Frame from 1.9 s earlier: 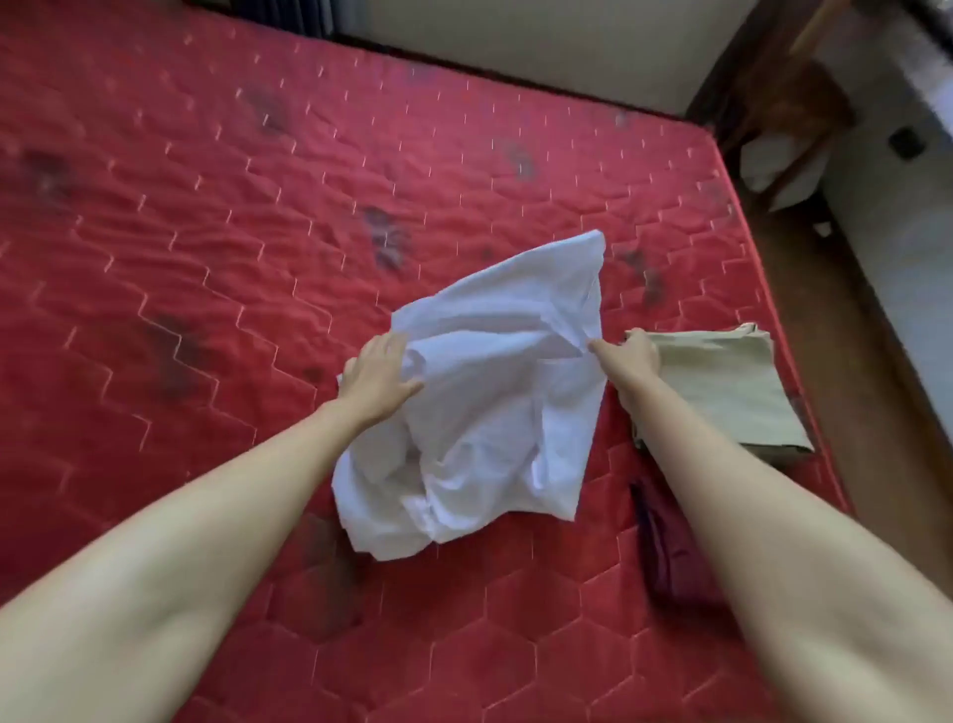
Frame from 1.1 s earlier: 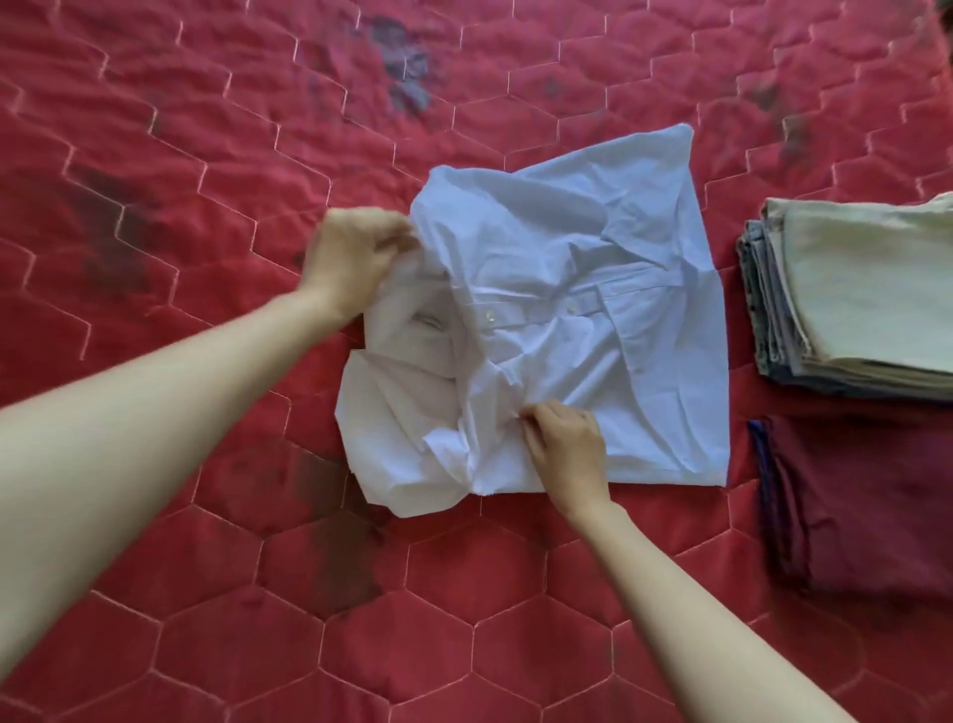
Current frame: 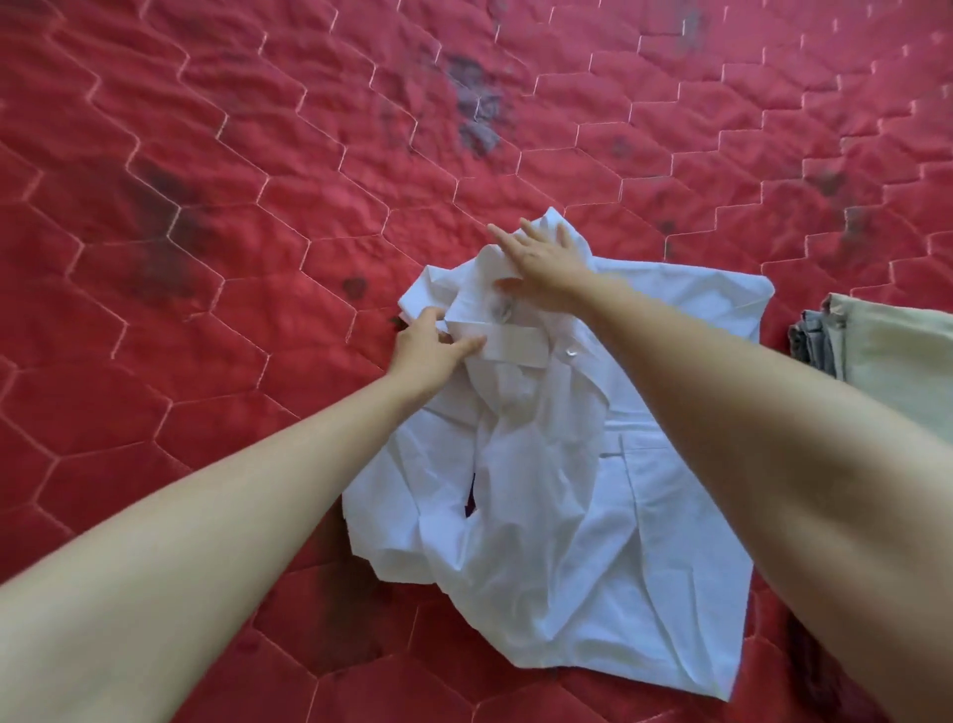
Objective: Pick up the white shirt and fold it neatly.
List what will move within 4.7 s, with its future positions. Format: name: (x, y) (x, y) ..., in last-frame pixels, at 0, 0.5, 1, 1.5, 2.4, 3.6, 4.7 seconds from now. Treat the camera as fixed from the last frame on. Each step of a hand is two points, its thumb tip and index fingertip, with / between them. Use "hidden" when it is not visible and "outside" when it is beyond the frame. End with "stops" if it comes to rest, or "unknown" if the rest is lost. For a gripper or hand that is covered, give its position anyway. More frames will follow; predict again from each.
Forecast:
white shirt: (551, 455) (614, 361) hidden hidden hidden hidden hidden
left hand: (480, 337)/(454, 322) outside unknown
right hand: (499, 285)/(494, 230) (722, 83)/(711, 57) unknown

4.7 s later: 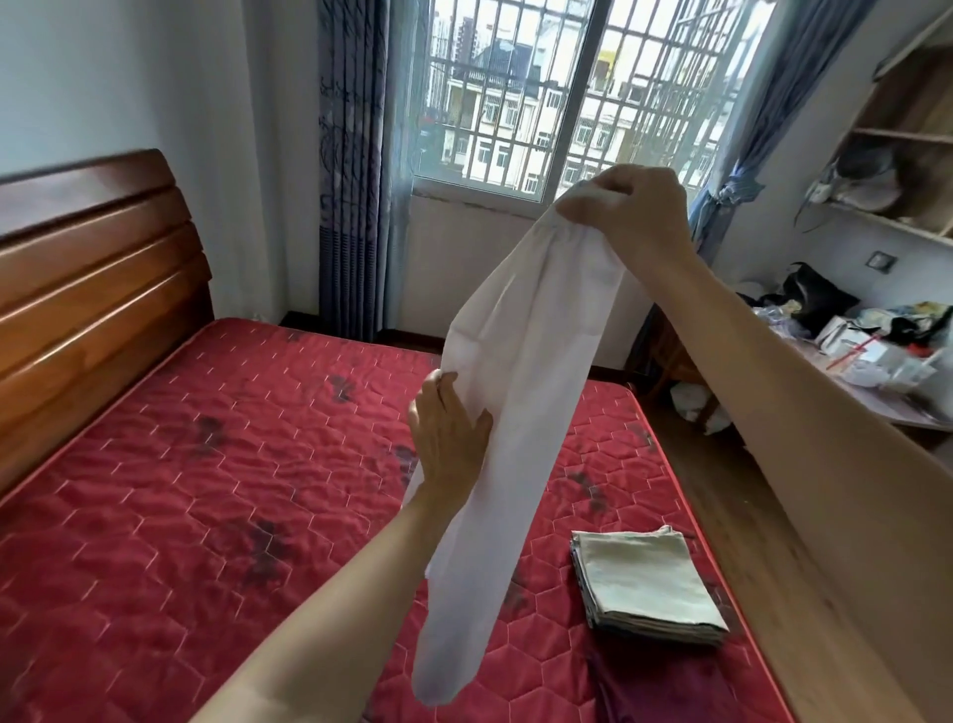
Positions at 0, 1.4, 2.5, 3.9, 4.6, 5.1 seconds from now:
white shirt: (506, 410) (493, 698) (393, 559) (400, 607) (404, 629) (405, 637)
left hand: (481, 414)/(454, 383) (312, 622)/(315, 622) (337, 488)/(339, 483) (366, 701)/(354, 707) outside (387, 708)/(392, 684)
right hand: (558, 198)/(574, 194) (674, 401)/(680, 397) (441, 432)/(457, 428) (455, 705)/(472, 696) outside (436, 713)/(439, 690)

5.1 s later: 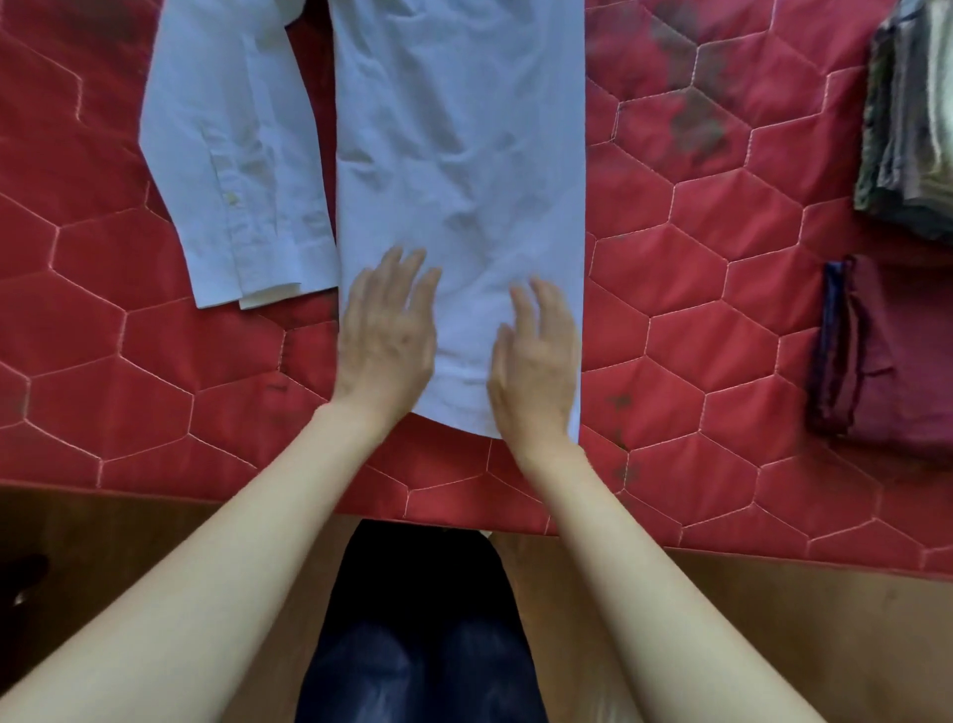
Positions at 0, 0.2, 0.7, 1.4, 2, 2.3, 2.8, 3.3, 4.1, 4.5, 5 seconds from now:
white shirt: (447, 186) (442, 191) (443, 157) (435, 103) (442, 82) (443, 78) (427, 65) (404, 98) (323, 59) outside outside
left hand: (417, 310)/(424, 272) (417, 301)/(405, 254) (438, 164)/(428, 107) outside outside outside (265, 122)/(253, 75) (264, 290)/(252, 231) (200, 142)/(233, 184) outside outside
right hand: (512, 326)/(521, 290) (461, 321)/(467, 280) (459, 183)/(463, 137) outside outside outside (363, 110)/(374, 58) (281, 245)/(326, 204) (227, 235)/(229, 221) outside outside

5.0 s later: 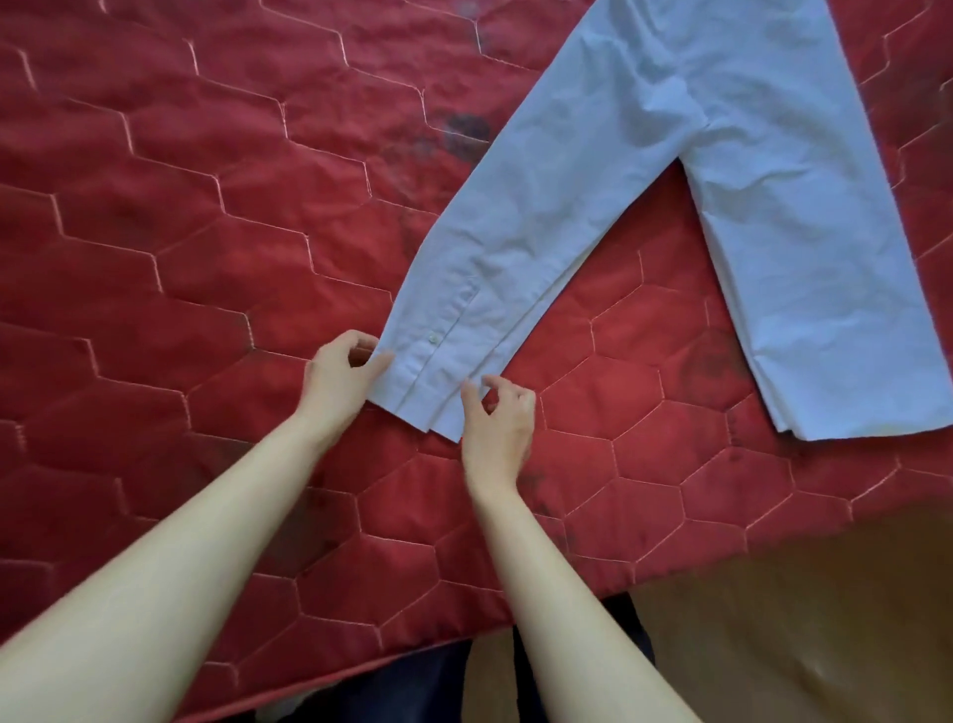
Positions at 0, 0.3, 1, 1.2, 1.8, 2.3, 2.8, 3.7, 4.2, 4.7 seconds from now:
white shirt: (744, 179) (735, 178) (747, 194) (752, 183) (724, 209) (766, 166) (790, 197) (750, 174) (762, 154) (758, 168)
left hand: (388, 353)/(389, 350) (418, 332)/(420, 331) (403, 358)/(394, 385) (388, 329)/(384, 320) (359, 412)/(365, 406) (509, 316)/(488, 274) (790, 176)/(779, 120) (723, 178)/(701, 138) stops
right hand: (466, 377)/(481, 376) (464, 345)/(463, 371) (458, 398)/(462, 404) (458, 367)/(473, 363) (363, 480)/(406, 406) (530, 318)/(527, 315) outside (655, 9)/(655, 1) (641, 62)/(622, 30) (686, 71)/(678, 30)

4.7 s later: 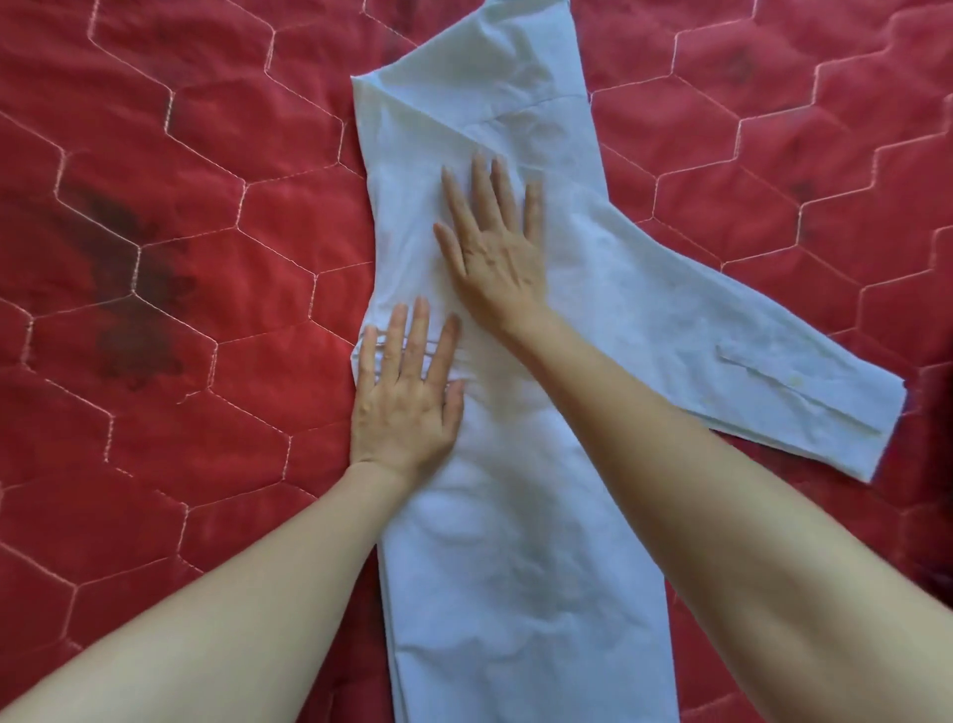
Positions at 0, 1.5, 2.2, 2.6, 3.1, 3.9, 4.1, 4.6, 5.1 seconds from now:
white shirt: (514, 373) (541, 399) (502, 432) (498, 421) (504, 402) (509, 498) (515, 531) (522, 586) outside
left hand: (455, 373)/(444, 314) (457, 369)/(446, 314) (423, 501)/(432, 460) (420, 484)/(429, 421) (480, 462)/(491, 402) outside/(407, 671) outside/(418, 698) outside outside
right hand: (445, 229)/(455, 175) (885, 398)/(909, 395) (450, 544)/(459, 516) (581, 393)/(612, 357) (562, 284)/(589, 229) outside/(579, 684) outside/(576, 686) outside/(589, 706) outside

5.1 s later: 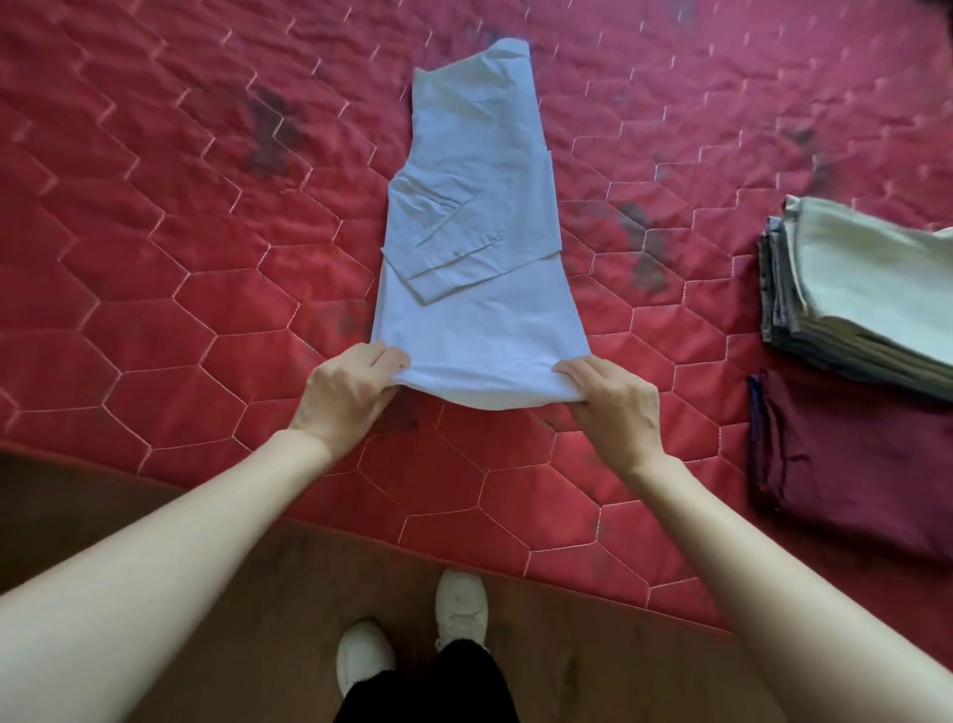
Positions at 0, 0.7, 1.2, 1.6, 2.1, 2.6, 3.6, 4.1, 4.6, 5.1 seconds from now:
white shirt: (479, 246) (470, 272) (465, 220) (461, 250) (462, 219) (453, 213) (455, 230) (454, 231) (455, 236) (454, 227)
left hand: (401, 371)/(394, 374) (360, 354)/(364, 347) (392, 130)/(393, 112) (397, 220)/(391, 223) (403, 165)/(399, 178) (395, 223)/(393, 194) (376, 344)/(364, 334) (379, 349)/(370, 345) (364, 352)/(361, 346) (422, 325)/(432, 298)
right hand: (553, 385)/(560, 380) (632, 371)/(608, 347) (537, 122)/(552, 94) (519, 198)/(526, 202) (520, 157)/(530, 175) (510, 199)/(518, 180) (546, 335)/(557, 328) (551, 346)/(559, 341) (554, 345)/(556, 345) (472, 321)/(477, 293)

